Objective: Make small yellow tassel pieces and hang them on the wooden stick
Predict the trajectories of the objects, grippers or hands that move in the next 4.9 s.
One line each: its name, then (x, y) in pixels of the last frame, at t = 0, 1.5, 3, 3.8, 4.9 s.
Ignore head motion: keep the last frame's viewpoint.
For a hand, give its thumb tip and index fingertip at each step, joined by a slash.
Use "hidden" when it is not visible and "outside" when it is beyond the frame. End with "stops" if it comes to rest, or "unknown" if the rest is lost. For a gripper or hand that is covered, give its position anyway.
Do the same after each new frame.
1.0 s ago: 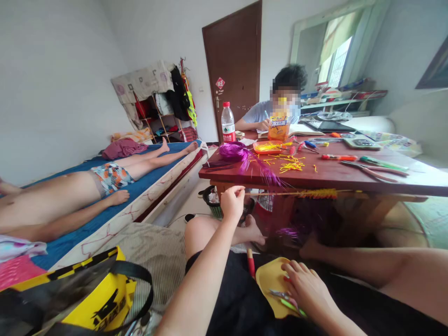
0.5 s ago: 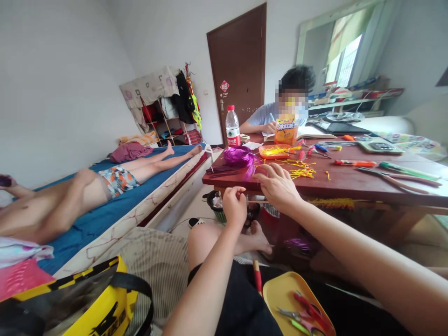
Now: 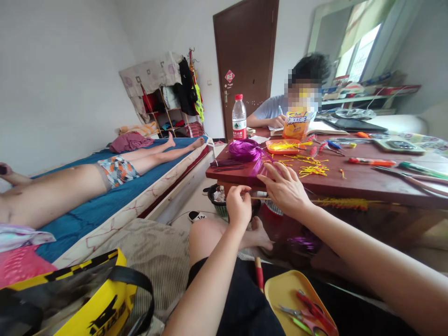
thin purple tinsel strand: hidden (315, 170) (270, 205) (270, 205) (309, 299)
left hand: (245, 195)/(251, 191) (250, 182)/(252, 187) (244, 169)/(249, 176) (241, 158)/(239, 155) (301, 284)/(294, 275)

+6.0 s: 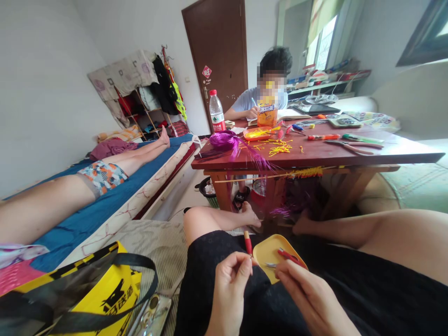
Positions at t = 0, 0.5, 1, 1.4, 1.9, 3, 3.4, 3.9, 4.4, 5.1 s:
thin purple tinsel strand: (262, 266) (263, 271) (270, 273) (270, 274) (271, 273) (267, 274) (270, 274) (273, 275) (277, 279) (275, 281)
left hand: (253, 257)/(257, 269) (261, 263)/(263, 279) (267, 268)/(271, 280) (267, 268)/(272, 287) (267, 272)/(273, 287) (266, 270)/(270, 293) (265, 271)/(271, 279) (267, 275)/(271, 287) (273, 279)/(273, 295) (268, 278)/(272, 293)
right hand: (278, 273)/(278, 288) (270, 282)/(266, 277) (281, 278)/(275, 277) (280, 277)/(273, 280) (283, 275)/(275, 280) (274, 274)/(271, 284) (277, 276)/(275, 280) (282, 280)/(279, 277) (286, 284)/(283, 282) (281, 286)/(278, 288)

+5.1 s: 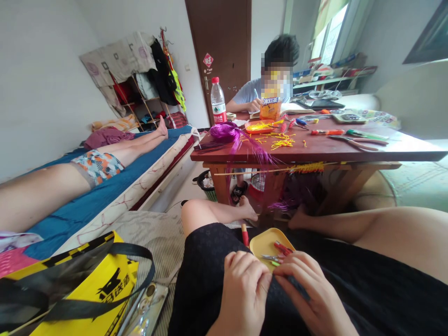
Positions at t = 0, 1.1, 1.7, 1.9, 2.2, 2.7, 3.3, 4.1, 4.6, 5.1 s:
red lighter: (282, 248) (279, 245) (272, 242) (267, 250) (265, 249) (264, 248) (272, 238) (271, 250) stops
thin purple tinsel strand: (272, 273) (256, 259) (249, 259) (246, 256) (242, 253) (242, 254) (242, 253) hidden hidden hidden
left hand: (266, 269)/(269, 283) (257, 256)/(261, 269) (247, 256)/(250, 289) (242, 254)/(247, 290) (238, 248)/(243, 284) stops
right hand: (278, 277)/(276, 279) (282, 250)/(284, 255) (270, 244)/(265, 254) (261, 234)/(263, 263) (261, 233)/(268, 263) (262, 236)/(265, 264) (269, 227)/(267, 247) (278, 236)/(278, 240) (286, 173)/(283, 174) unknown

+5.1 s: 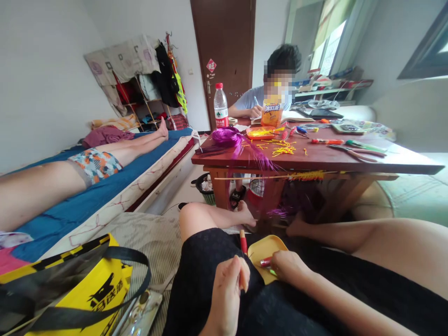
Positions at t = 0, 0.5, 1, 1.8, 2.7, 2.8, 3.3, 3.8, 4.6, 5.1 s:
thin purple tinsel strand: hidden hidden hidden (259, 269) (256, 272) (255, 271) (251, 269) (265, 261) (267, 272) (266, 258)
short yellow cord piece: hidden hidden hidden (263, 281) (258, 276) (257, 275) (265, 284) (267, 267) (265, 278) (265, 274)
left hand: (238, 256)/(241, 292) (238, 255)/(241, 290) (236, 254)/(240, 289) (261, 269)/(260, 277) (262, 269)/(261, 283) (259, 268)/(259, 283) (236, 256)/(252, 289) (260, 269)/(262, 274) (265, 282)/(268, 296) (266, 274)/(267, 287)

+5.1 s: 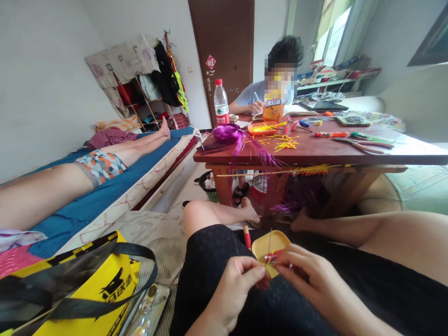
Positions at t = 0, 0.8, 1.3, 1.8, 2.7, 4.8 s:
thin purple tinsel strand: (269, 251) (270, 263) (271, 262) (271, 263) hidden hidden
short yellow cord piece: (267, 266) (271, 277) (270, 270) (269, 268) (270, 267) (274, 273)
left hand: (269, 267)/(270, 279) (270, 277)/(274, 284) (275, 276)/(269, 279) (272, 276)/(269, 282) (273, 271)/(270, 274) (280, 295)/(278, 298)
right hand: (277, 262)/(273, 270) (268, 266)/(272, 285) (269, 268)/(273, 286) (281, 269)/(278, 266) (281, 269)/(266, 260) unknown

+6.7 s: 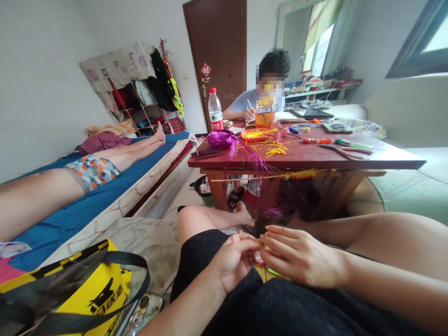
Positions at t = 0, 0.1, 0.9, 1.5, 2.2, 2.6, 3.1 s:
right hand: (270, 260)/(264, 259) (270, 261)/(264, 260) (259, 236)/(263, 243) (269, 251)/(264, 256) (255, 231)/(262, 238) (275, 262)/(264, 261) (258, 235)/(264, 240)

